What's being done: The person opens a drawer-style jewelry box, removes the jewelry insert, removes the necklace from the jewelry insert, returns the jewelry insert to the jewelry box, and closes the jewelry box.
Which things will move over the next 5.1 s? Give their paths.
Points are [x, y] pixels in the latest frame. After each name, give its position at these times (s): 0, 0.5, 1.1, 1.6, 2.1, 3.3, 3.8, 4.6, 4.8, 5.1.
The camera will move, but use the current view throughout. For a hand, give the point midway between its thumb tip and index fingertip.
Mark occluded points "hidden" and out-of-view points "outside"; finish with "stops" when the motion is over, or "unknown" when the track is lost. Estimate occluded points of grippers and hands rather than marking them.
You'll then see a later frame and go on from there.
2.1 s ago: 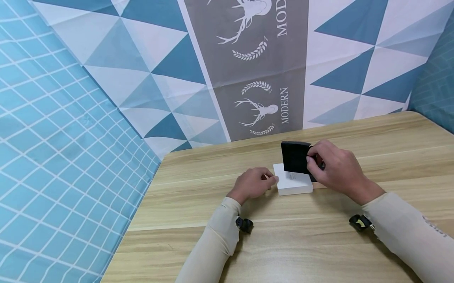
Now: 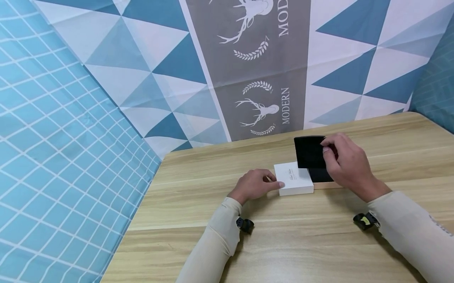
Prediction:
black foam jewelry insert: [311, 153] [314, 151] [321, 149] [325, 149] [330, 149] [335, 158] [333, 161] [328, 164] stops
right hand: [324, 146] [328, 144] [335, 142] [339, 141] [343, 140] [348, 147] [344, 149] [336, 152] [335, 153] [333, 155]

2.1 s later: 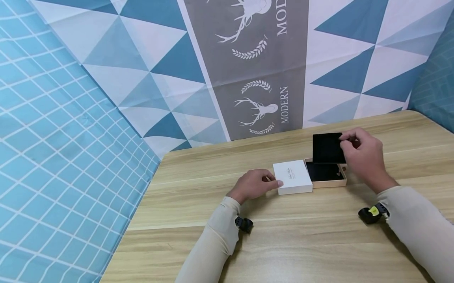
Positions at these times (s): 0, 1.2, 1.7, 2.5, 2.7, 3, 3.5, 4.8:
black foam jewelry insert: [329, 148] [333, 157] [332, 160] [327, 163] [326, 163] [325, 165] stops
right hand: [342, 139] [347, 146] [342, 148] [335, 151] [334, 152] [332, 154] [330, 156] [328, 156]

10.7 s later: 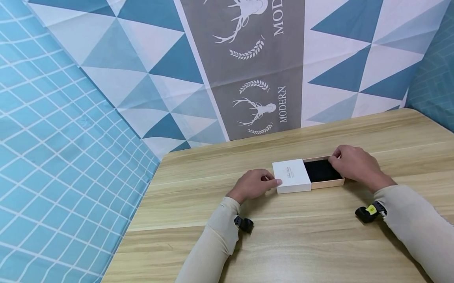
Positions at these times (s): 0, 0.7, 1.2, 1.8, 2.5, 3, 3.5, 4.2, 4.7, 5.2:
peach jewelry box drawer: [323, 173] [323, 173] [321, 173] [319, 173] [317, 174] [316, 174] [316, 174] [313, 174] stops
left hand: [275, 184] [275, 180] [274, 176] [273, 175] [273, 175] [274, 176] [274, 176] [274, 176] [274, 178] [275, 180]
right hand: [331, 159] [329, 160] [327, 160] [322, 162] [319, 162] [317, 163] [316, 164] [311, 165] [309, 167] [308, 168]

